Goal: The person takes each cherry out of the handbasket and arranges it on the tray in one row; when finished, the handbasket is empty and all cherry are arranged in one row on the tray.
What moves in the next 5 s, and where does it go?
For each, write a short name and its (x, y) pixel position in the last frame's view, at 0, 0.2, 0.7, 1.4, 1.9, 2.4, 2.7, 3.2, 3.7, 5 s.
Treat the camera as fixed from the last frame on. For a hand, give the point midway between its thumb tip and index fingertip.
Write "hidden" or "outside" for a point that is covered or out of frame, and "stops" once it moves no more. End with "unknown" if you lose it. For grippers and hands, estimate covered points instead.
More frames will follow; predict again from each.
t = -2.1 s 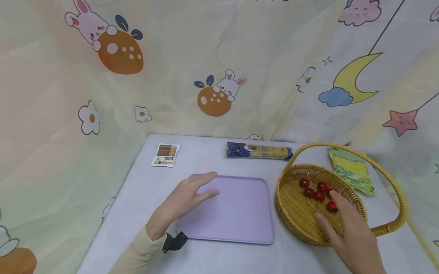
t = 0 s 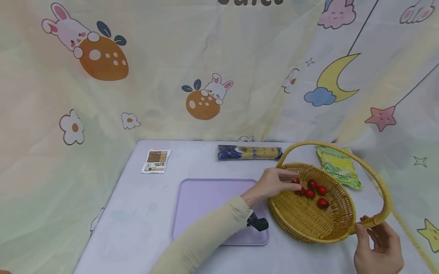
dark red cherry: (296, 181) hidden hidden hidden (298, 180) (297, 181) (299, 181) (296, 184) (258, 180) (184, 203)
left hand: (304, 182) (313, 180) (317, 175) (311, 173) (303, 178) (303, 179) (306, 181) (303, 185) (263, 180) (187, 203)

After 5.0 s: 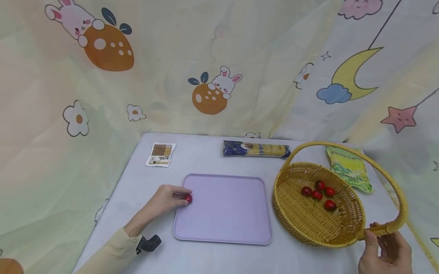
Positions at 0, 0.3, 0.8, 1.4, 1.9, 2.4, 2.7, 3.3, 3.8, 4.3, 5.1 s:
dark red cherry: (307, 191) (307, 191) (307, 191) (307, 191) (307, 191) (307, 191) (307, 191) (307, 191) (309, 192) (310, 191) (287, 188)
left hand: (190, 199) (190, 200) (210, 189) (274, 181) (303, 181) (318, 181) (321, 185) (315, 188) (313, 191) (316, 191) (292, 186)

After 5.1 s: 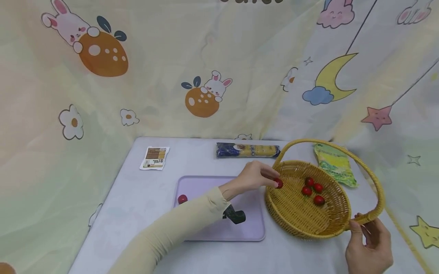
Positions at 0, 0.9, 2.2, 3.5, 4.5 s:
dark red cherry: (278, 183) (219, 184) (197, 195) hidden (197, 195)
left hand: (282, 182) (221, 183) (198, 194) (260, 175) (312, 183)

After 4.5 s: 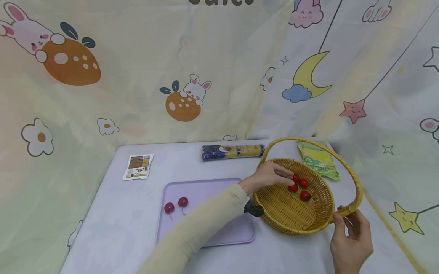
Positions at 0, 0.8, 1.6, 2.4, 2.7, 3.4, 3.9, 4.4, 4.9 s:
red cherry: (293, 187) (293, 187) (293, 188) (295, 186) (289, 187) (214, 181) (200, 193) (199, 198) (198, 200)
left hand: (297, 180) (301, 177) (299, 185) (298, 184) (291, 185) (215, 180) (200, 192) (200, 198) (202, 192)

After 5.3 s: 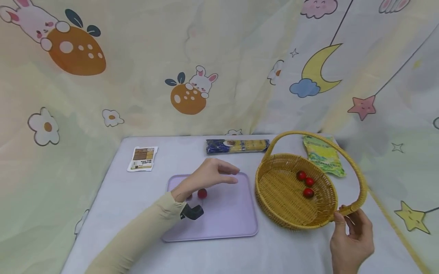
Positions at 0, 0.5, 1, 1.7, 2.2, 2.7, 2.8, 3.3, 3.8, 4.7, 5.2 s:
red cherry: (301, 176) (301, 176) (301, 176) (301, 176) (301, 176) (302, 176) (302, 176) (301, 175) (293, 172) (230, 182) (215, 189)
left hand: (240, 178) (276, 173) (303, 173) (307, 174) (307, 174) (306, 182) (306, 182) (307, 177) (297, 173) (233, 184) (218, 191)

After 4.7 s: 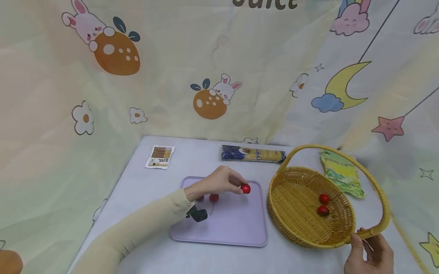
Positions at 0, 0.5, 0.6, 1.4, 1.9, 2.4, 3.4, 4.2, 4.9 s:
red cherry: (246, 189) (229, 194) (228, 195) (227, 199) stops
left hand: (248, 191) (231, 196) (230, 197) (229, 198) (249, 188) (281, 184) (330, 189) (331, 195) (329, 198)

